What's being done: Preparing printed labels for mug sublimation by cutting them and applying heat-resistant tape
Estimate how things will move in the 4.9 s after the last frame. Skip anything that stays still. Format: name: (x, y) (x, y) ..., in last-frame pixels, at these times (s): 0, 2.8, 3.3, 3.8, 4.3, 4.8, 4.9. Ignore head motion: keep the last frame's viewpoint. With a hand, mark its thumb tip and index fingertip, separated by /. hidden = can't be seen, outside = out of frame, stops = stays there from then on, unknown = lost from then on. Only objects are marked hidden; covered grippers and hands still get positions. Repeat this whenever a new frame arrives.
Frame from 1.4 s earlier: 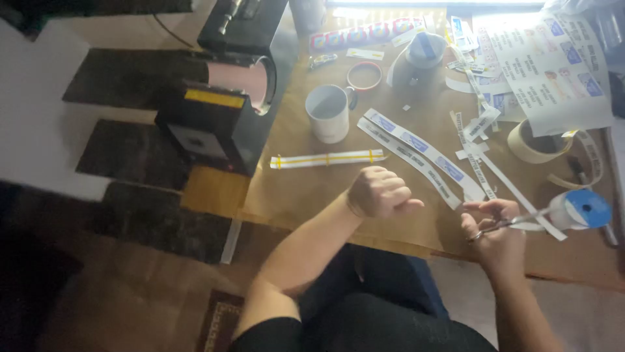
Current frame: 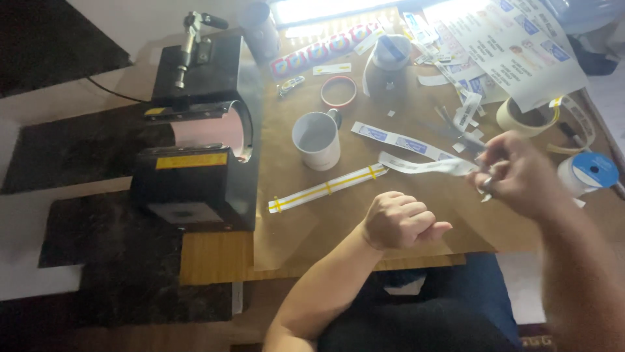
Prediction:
metal scissors: (469, 147) hidden (475, 27) (445, 123) (444, 127) (467, 142) (458, 142)
paper strip with blue labels: (415, 146) (415, 146) (415, 146) (423, 146) (429, 148) (436, 162) (432, 155)
left hand: (449, 225)/(415, 228) (446, 209)/(418, 216) (448, 210)/(415, 217) (452, 211)/(418, 218) (451, 210)/(418, 218) (436, 177)/(417, 144) (438, 178)/(413, 140)

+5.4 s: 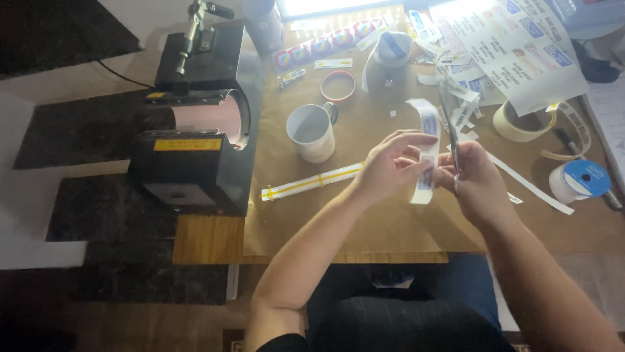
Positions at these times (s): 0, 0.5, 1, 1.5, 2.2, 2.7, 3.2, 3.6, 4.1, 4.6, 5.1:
metal scissors: (452, 139) (476, 210) (444, 204) (445, 204) (442, 204) (442, 203) (442, 204) (441, 202) (462, 164) (510, 165) (507, 173)
paper strip with blue labels: (429, 149) (397, 160) (393, 165) (394, 168) (395, 168) (397, 168) (399, 168) (401, 168) (381, 117) (386, 125) (386, 125)
single blue label piece: hidden hidden hidden hidden hidden hidden hidden hidden (402, 177) (429, 194) (422, 169)
left hand: (426, 162)/(431, 139) (399, 179)/(415, 159) (395, 184)/(412, 166) (394, 186)/(412, 168) (393, 186)/(412, 169) (393, 186)/(412, 168) (393, 187)/(412, 169) (393, 188)/(413, 167) (403, 159)/(391, 123) (402, 160)/(401, 157) (422, 174)/(426, 161)
right hand: (435, 172)/(453, 159) (499, 249)/(474, 237) (454, 237)/(454, 232) (457, 239)/(454, 232) (452, 237)/(454, 233) (452, 238)/(454, 235) (452, 237)/(456, 235) (454, 237)/(460, 237) (413, 197)/(420, 187) (460, 196)/(460, 187) (471, 205)/(470, 202)

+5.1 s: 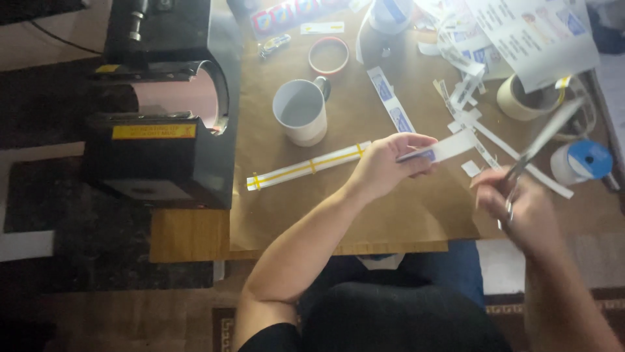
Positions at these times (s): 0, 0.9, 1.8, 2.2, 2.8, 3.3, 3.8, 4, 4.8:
metal scissors: (525, 158) (453, 191) (447, 184) (452, 183) (541, 190) (521, 173) (509, 214) stops
paper strip with blue labels: (391, 102) (391, 102) (391, 102) (391, 102) (391, 102) (391, 102) (391, 102) (391, 102) (409, 70)
single blue label piece: (430, 153) (428, 152) (425, 156) (424, 155) (425, 168) (419, 165) (391, 124) (381, 116) (377, 110)
left hand: (431, 159)/(435, 144) (433, 157)/(430, 142) (435, 162)/(433, 142) (436, 163)/(435, 143) (439, 176)/(440, 163) (429, 180)/(434, 160) (393, 126)/(397, 117) (374, 120)/(384, 100) (363, 132)/(379, 105)
right hand: (479, 191)/(477, 187) (442, 229)/(447, 227) (438, 224)/(445, 228) (439, 221)/(446, 226) (518, 213)/(544, 218) (510, 213)/(546, 208) (486, 154)/(485, 150) (444, 131)/(440, 128) (425, 105)/(436, 107)

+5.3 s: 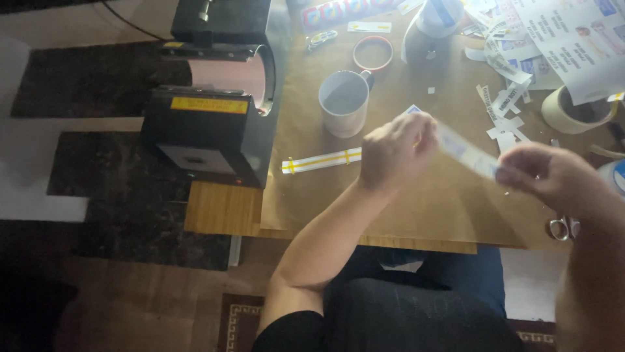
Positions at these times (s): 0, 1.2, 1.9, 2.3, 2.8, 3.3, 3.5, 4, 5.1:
paper strip with blue labels: (467, 154) (434, 170) (420, 171) (390, 187) (392, 186) (376, 196) stops
blue spool of white ribbon: (614, 176) (614, 176) hidden hidden hidden hidden hidden hidden outside
left hand: (424, 127)/(422, 133) (442, 147)/(429, 113) (413, 111)/(420, 101) (431, 225)/(434, 217) (404, 247)/(390, 203) (397, 248)/(383, 205) (394, 250)/(378, 204) (378, 238)/(368, 203) (391, 238)/(383, 203)
right hand: (498, 177)/(496, 174) (508, 111)/(517, 85) (419, 205)/(417, 168) (427, 209)/(417, 179) (428, 219)/(425, 192) (396, 217)/(392, 174) (446, 187)/(485, 139) (469, 45)/(482, 23) (618, 188)/outside

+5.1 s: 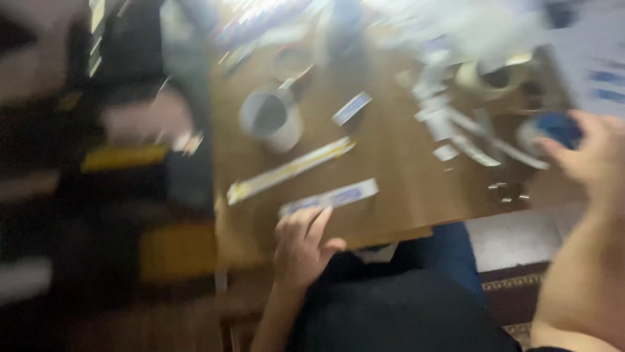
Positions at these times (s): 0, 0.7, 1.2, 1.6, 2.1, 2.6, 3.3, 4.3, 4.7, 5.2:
blue spool of white ribbon: (550, 133) (495, 147) (466, 155) (361, 233) (364, 232) (385, 222) (394, 187) (402, 176) (403, 176) (397, 183)
left hand: (341, 245)/(327, 211) (351, 260)/(330, 218) (352, 253)/(356, 211) (353, 241)/(354, 216) (347, 242)/(348, 221) (311, 249)/(316, 245) (278, 219)/(275, 225) (269, 224)/(264, 231) stops

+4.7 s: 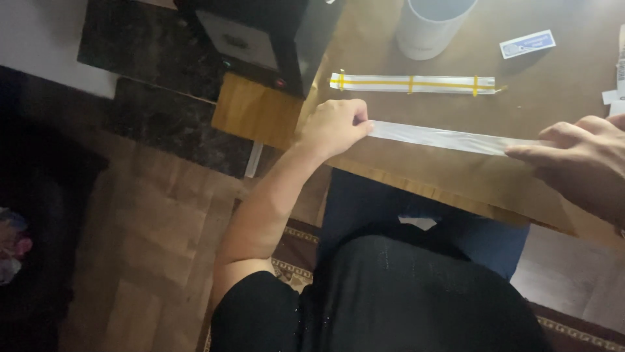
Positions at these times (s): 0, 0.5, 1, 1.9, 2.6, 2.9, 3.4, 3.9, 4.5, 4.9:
metal scissors: outside outside outside outside outside outside outside (607, 205) (556, 175) (546, 168)
blue spool of white ribbon: (547, 149) (537, 153) (531, 152) hidden (551, 106) (557, 108) stops
left hand: (369, 123)/(362, 128) (373, 125)/(365, 129) (380, 124)/(371, 121) (517, 144)/(531, 138) (526, 126)/(520, 131) (531, 124)/(529, 131) (521, 124)/(525, 125) (522, 128)/(537, 102) (511, 128)/(545, 107) (508, 133)/(545, 112)
right hand: (539, 161)/(511, 151) (543, 173)/(501, 154) (538, 170)/(498, 155) (563, 152)/(534, 148) (590, 113)/(585, 78) outside (609, 258)/outside (608, 256)/outside (556, 209)/(545, 214) (535, 198)/(543, 201)

